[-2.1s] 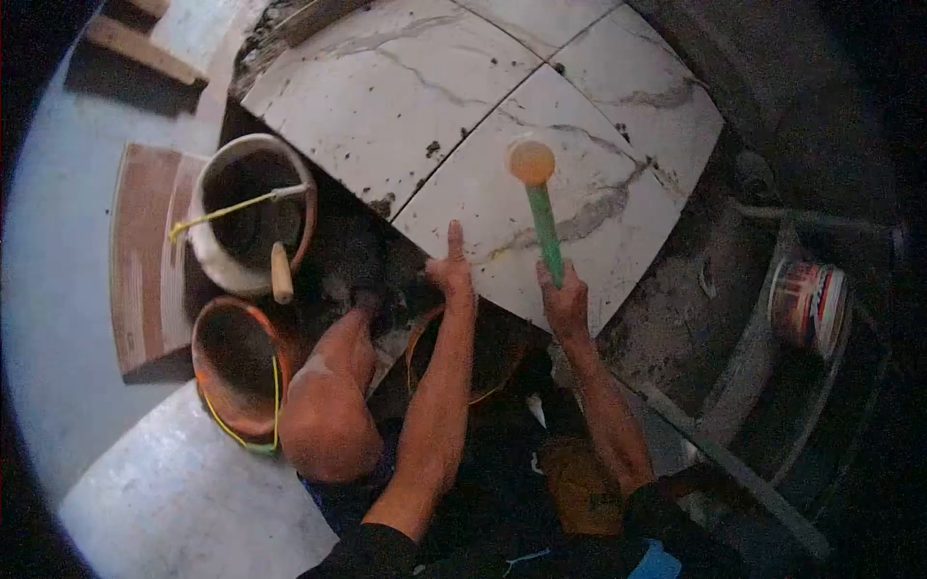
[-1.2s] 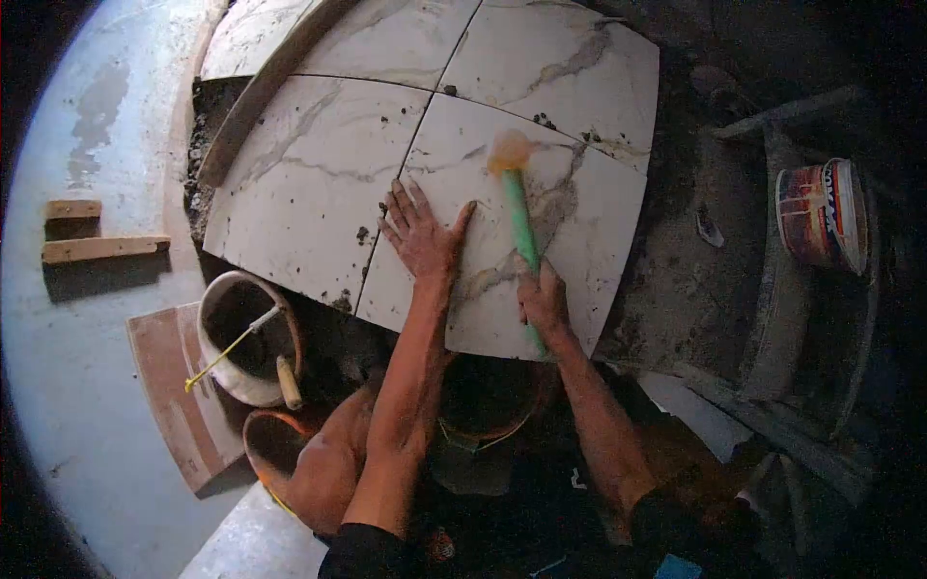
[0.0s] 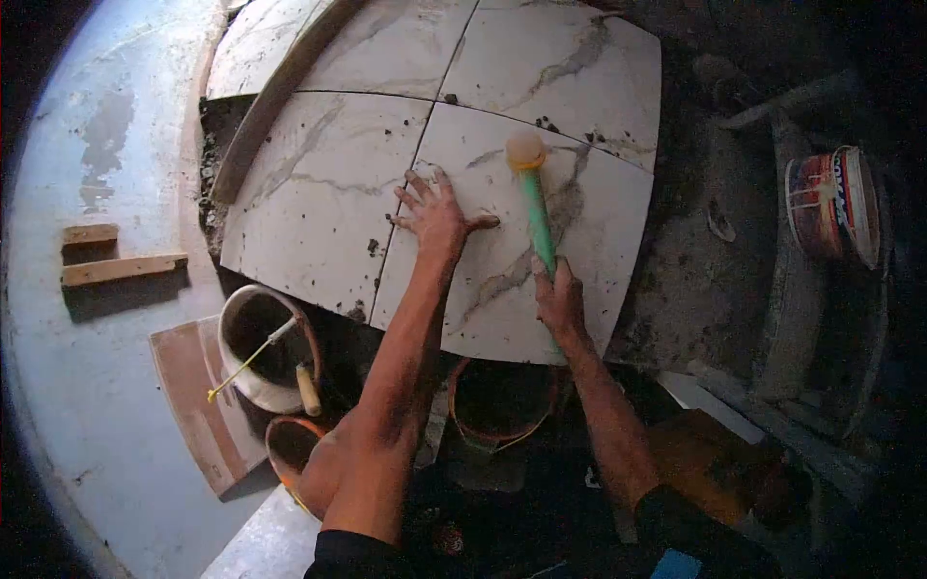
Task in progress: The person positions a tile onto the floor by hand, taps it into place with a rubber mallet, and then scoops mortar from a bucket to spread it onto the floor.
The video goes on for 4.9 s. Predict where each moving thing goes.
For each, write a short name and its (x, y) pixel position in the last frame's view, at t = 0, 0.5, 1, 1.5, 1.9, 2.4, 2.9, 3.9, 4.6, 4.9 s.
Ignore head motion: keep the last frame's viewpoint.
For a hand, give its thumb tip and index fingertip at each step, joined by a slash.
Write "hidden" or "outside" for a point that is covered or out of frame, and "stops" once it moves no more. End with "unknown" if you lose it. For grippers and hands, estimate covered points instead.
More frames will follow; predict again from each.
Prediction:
rubber mallet with green handle and orange head: (535, 206) (366, 158) (362, 129) (361, 133) (373, 136) (531, 228) (537, 214) (553, 232) (605, 263) (597, 252)
left hand: (497, 225)/(436, 173) (402, 217)/(348, 186) (405, 215)/(352, 183) (398, 215)/(351, 184) (406, 212)/(354, 183) (444, 186)/(392, 166) (439, 183)/(392, 165) (454, 183)/(425, 161) (557, 203)/(578, 146) (550, 206)/(578, 159)
right hand: (535, 269)/(545, 269) (395, 215)/(416, 201) (386, 181)/(410, 173) (373, 179)/(399, 166) (397, 197)/(420, 188) (528, 278)/(528, 286) (533, 259)/(527, 277) (541, 291)/(557, 291) (585, 325)/(604, 307) (587, 320)/(607, 309)

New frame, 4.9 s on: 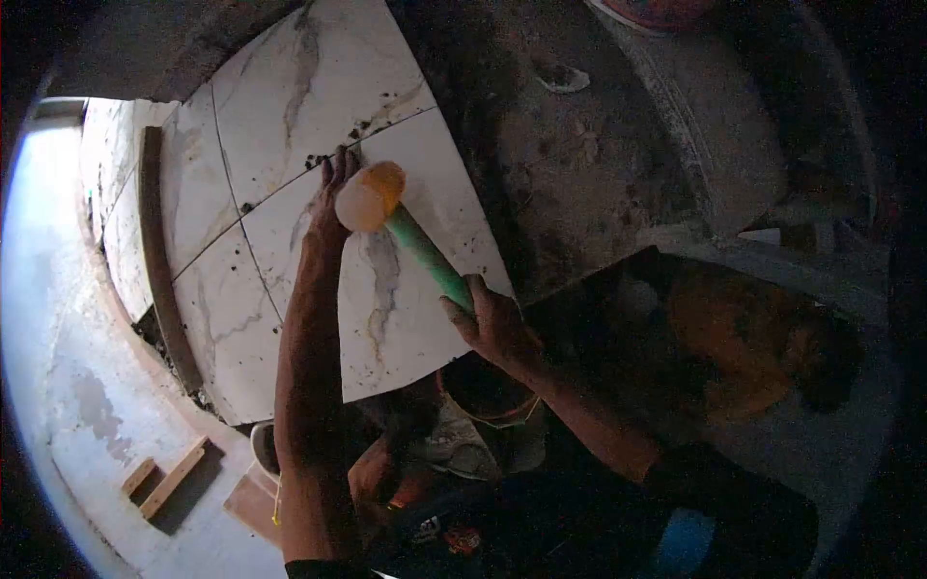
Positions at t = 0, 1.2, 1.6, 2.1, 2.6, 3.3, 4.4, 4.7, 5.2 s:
rubber mallet with green handle and orange head: (414, 240) (443, 241) (443, 251) (444, 259) (488, 258) (504, 295) (410, 330) (401, 335) (418, 335)
left hand: (376, 216)/(364, 157) (386, 218)/(354, 146) (387, 218)/(353, 148) (393, 221)/(362, 141) (405, 248)/(345, 232) (413, 282)/(363, 270) (358, 366)/(368, 360) stops
right hand: (451, 306)/(466, 280) (453, 309)/(463, 291) (452, 323)/(464, 315) (460, 338)/(475, 311) (510, 321)/(518, 309) (530, 354)/(545, 335) (452, 376)/(472, 357) (443, 380)/(458, 363) (452, 381)/(472, 361)

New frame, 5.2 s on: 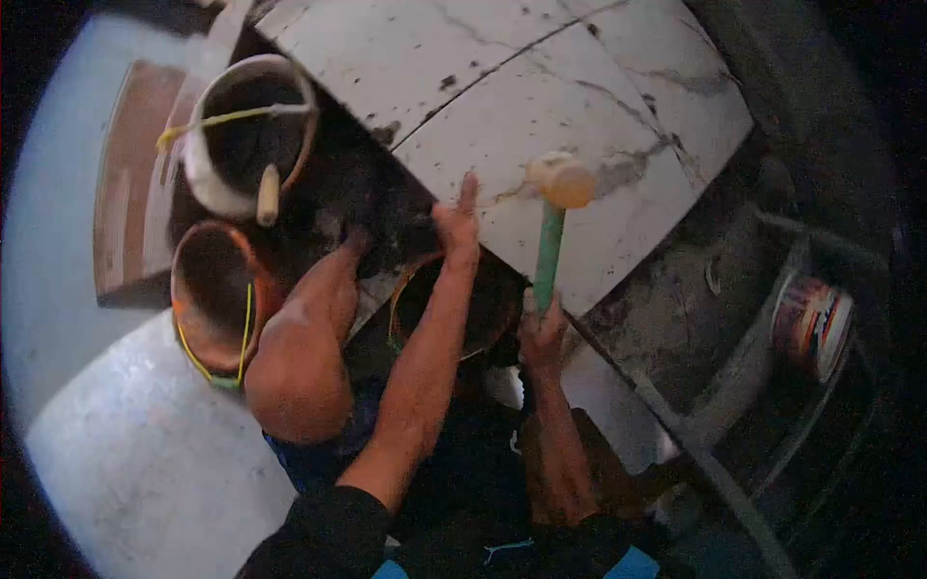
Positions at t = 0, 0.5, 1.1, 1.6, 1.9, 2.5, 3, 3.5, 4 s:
rubber mallet with green handle and orange head: (550, 239) (579, 263) (614, 230) (641, 198) (635, 181) (641, 166) (627, 157) (631, 180) (637, 177)
left hand: (475, 178)/(459, 184) (510, 185)/(498, 197) (499, 182)/(486, 203) (497, 180)/(488, 193) (492, 179)/(485, 192) (486, 180)/(474, 184) (477, 178)/(469, 185) (494, 182)/(489, 206) (489, 193)/(485, 177)
right hand: (526, 293)/(533, 298) (548, 311)/(543, 309) (585, 276)/(569, 282) (611, 231)/(593, 242) (608, 211)/(591, 227) (617, 197)/(600, 216) (603, 198)/(586, 213) (599, 221)/(585, 237) (612, 218)/(596, 230)

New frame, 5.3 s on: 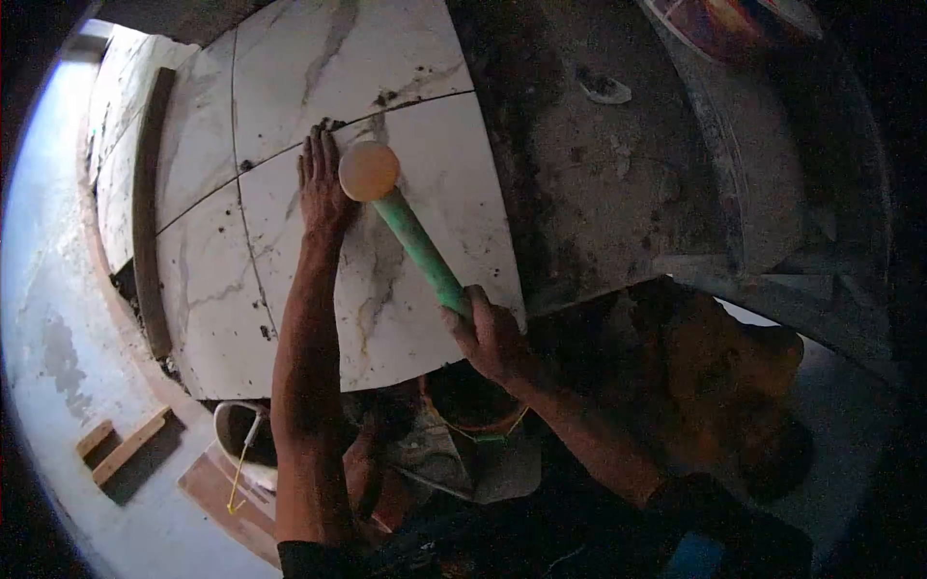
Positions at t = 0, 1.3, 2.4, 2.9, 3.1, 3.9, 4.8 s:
rubber mallet with green handle and orange head: (410, 234) (405, 256) (297, 295) (211, 275) (215, 277) (199, 270) (347, 240)
left hand: (347, 162)/(328, 132) (304, 159)/(283, 141) (295, 396)/(299, 413) (273, 377)/(274, 383) (274, 375)/(274, 386) (247, 280)/(220, 277) (268, 269)/(238, 269)
right hand: (446, 313)/(461, 303) (437, 322)/(450, 304) (352, 350)/(358, 320) (251, 298)/(258, 271) (248, 303)/(255, 270) (244, 302)/(256, 276) (373, 286)/(389, 299)

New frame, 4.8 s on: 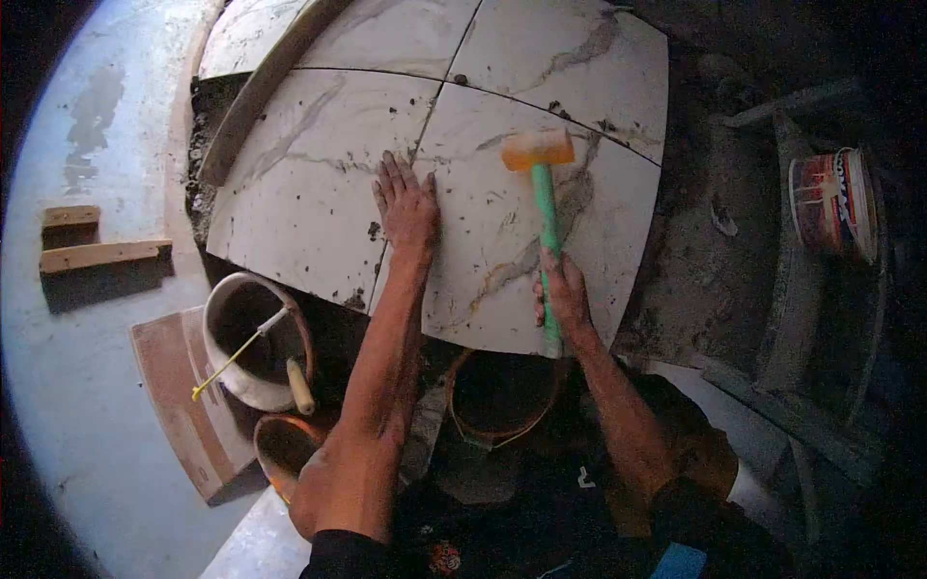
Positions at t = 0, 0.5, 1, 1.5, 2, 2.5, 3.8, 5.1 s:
rubber mallet with green handle and orange head: (546, 206) (558, 219) (545, 248) (513, 243) (528, 251) (533, 280) (597, 243) (682, 293)
left hand: (432, 176)/(396, 155) (420, 199)/(374, 195) (414, 236)/(363, 242) (418, 275)/(368, 281) (405, 281)/(362, 280) (362, 294)/(369, 285) (484, 200)/(430, 175) (628, 329)/(630, 301)
right hand: (547, 255)/(544, 273) (557, 273)/(555, 281) (567, 292)/(565, 301) (523, 306)/(529, 306) (543, 309)/(550, 309) (543, 341)/(551, 332) (594, 299)/(601, 298) (738, 308)/(727, 302)

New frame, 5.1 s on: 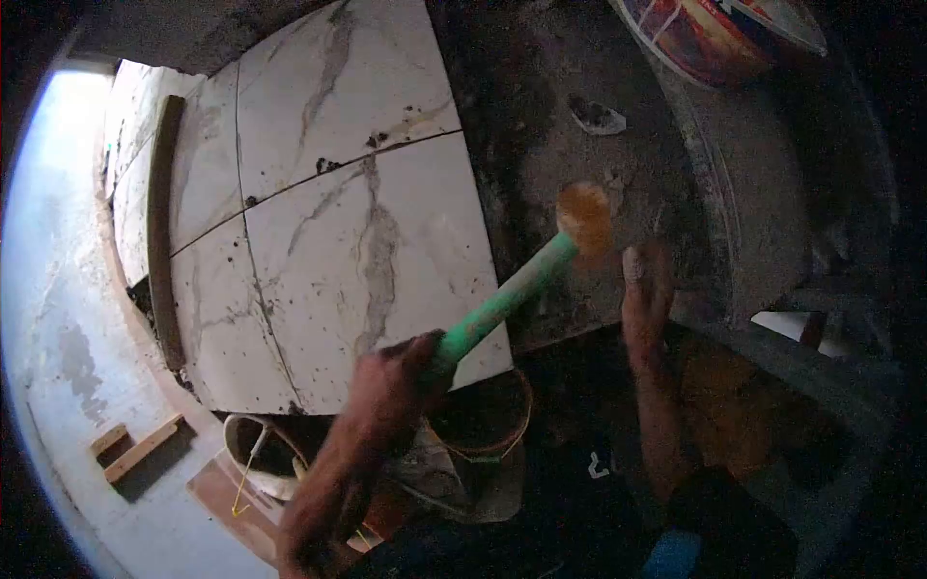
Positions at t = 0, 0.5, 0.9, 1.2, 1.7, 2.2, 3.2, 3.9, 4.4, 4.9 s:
rubber mallet with green handle and orange head: (524, 285) (622, 163) (634, 110) (631, 103) (581, 162) hidden hidden hidden hidden (576, 104)
left hand: (448, 375)/(443, 340) (462, 164)/(410, 125) (476, 108)/(403, 88) (477, 110)/(413, 83) (476, 115)/(416, 85) (474, 121)/(410, 92) (472, 121)/(411, 90) (469, 119)/(414, 89) (391, 123)/(355, 100) (387, 122)/(354, 101)
right hand: (627, 256)/(620, 246) (723, 199)/(726, 185) (724, 133)/(745, 121) (719, 114)/(733, 114) (642, 189)/(655, 186) unknown

